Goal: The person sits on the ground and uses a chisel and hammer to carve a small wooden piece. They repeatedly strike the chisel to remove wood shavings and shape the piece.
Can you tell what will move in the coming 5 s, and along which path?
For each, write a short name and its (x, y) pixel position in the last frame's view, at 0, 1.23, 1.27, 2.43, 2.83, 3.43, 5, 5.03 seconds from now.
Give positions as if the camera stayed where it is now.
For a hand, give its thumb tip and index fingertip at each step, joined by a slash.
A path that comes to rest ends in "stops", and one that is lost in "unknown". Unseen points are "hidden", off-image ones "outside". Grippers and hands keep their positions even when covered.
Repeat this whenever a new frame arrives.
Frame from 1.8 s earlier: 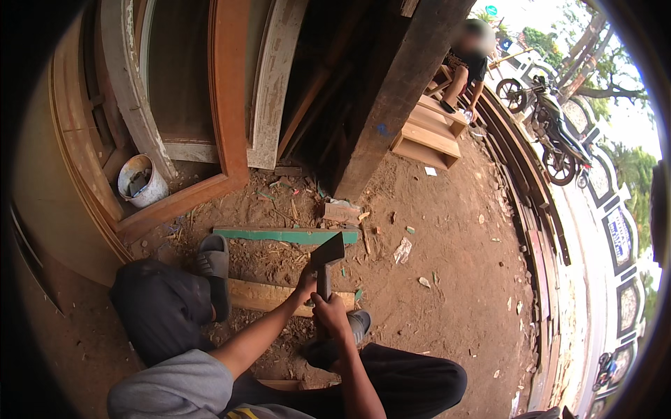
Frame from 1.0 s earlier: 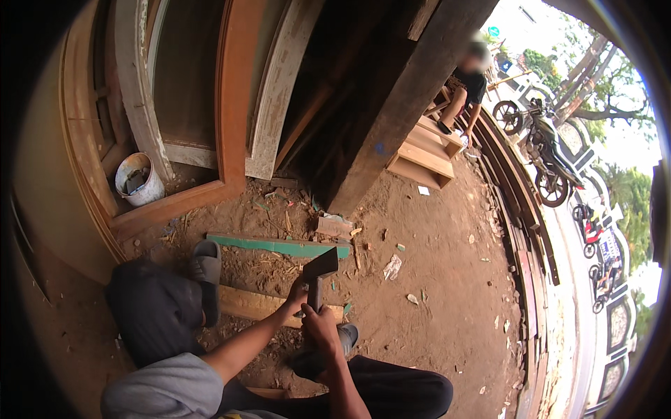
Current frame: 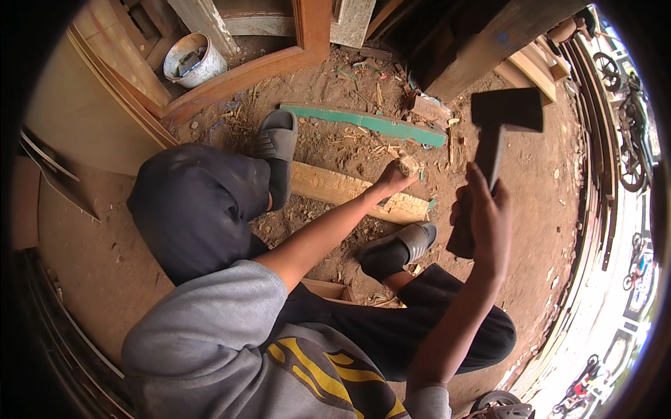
hatchet-style hammer with wooden handle: (491, 141) (504, 89) (490, 108) (417, 212) (424, 213) (423, 218) stops
chisel with frayed wooden handle: (399, 177) (395, 171) (398, 172) (373, 184) (361, 213) (355, 204) stops
left hand: (418, 175)/(415, 167) (416, 170)/(414, 165) (420, 171)/(418, 164) (392, 191)/(387, 187) (360, 221)/(377, 197) (369, 212)/(374, 206) (365, 207)/(375, 202) (364, 207)/(374, 202)
right hand: (471, 167)/(471, 183) (477, 122)/(474, 147) (466, 139)/(464, 161) (406, 224)/(406, 234) (414, 222)/(414, 230) (414, 225)/(411, 231) (417, 226)/(415, 236) (417, 226)/(415, 236)

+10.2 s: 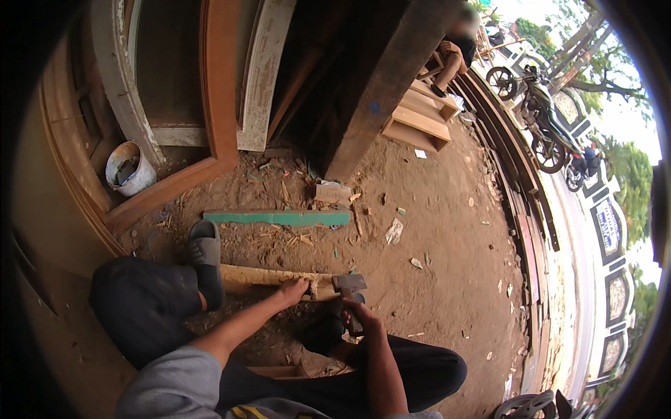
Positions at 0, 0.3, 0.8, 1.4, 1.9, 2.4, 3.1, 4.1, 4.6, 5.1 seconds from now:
hatchet-style hammer with wooden handle: (349, 294) (347, 292) (347, 294) (348, 293) (347, 293) (348, 293) (347, 293) (349, 282) (348, 281) (341, 276)
chisel with frayed wooden handle: (288, 288) (289, 285) (288, 286) (289, 289) (290, 290) (290, 297) (287, 295) (304, 299) (302, 294) (296, 295)
left hand: (298, 291)/(305, 281) (300, 290)/(306, 281) (299, 291)/(302, 286) (300, 294)/(302, 291) (301, 296)/(303, 292) (301, 301)/(303, 297) (296, 302)/(303, 289) (309, 310)/(308, 294) (304, 299)/(304, 289) (302, 302)/(304, 293)
right hand: (344, 300)/(345, 310) (344, 300)/(345, 308) (344, 300)/(347, 310) (344, 300)/(345, 308) (345, 299)/(346, 310) (345, 300)/(346, 310) (343, 298)/(345, 310) (333, 295)/(327, 290) (329, 295)/(329, 290) (330, 293)/(339, 294)

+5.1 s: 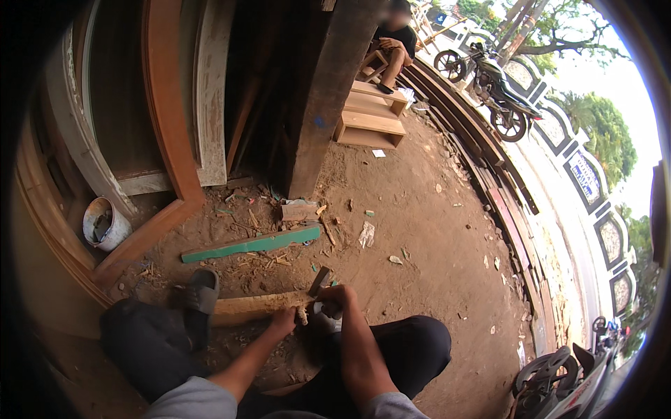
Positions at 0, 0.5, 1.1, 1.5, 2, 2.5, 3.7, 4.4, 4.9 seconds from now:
right hand: (316, 307)/(325, 306) (319, 301)/(319, 307) (322, 305)/(324, 313) (323, 300)/(327, 309) (324, 312)/(327, 313) (326, 315)/(326, 311) (327, 315)/(327, 311) (328, 317)/(325, 311) (326, 310)/(328, 312)

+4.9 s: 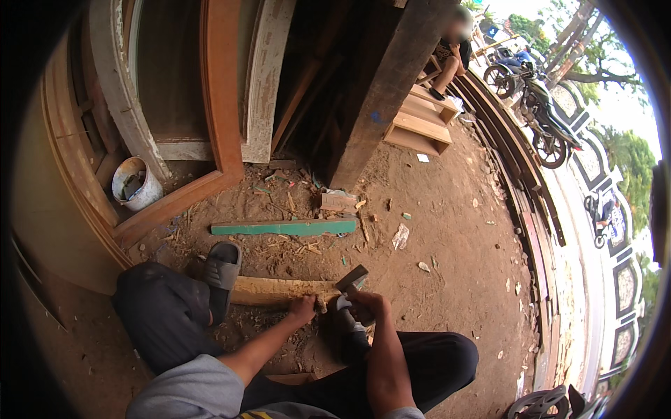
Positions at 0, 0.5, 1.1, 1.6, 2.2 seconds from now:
chisel with frayed wooden handle: (303, 305) (300, 305) (307, 299) (315, 275) (288, 255)
left hand: (315, 310)/(313, 295) (317, 311)/(314, 296) (329, 300)/(323, 288) (333, 267)/(330, 260) (300, 248)/(288, 249)

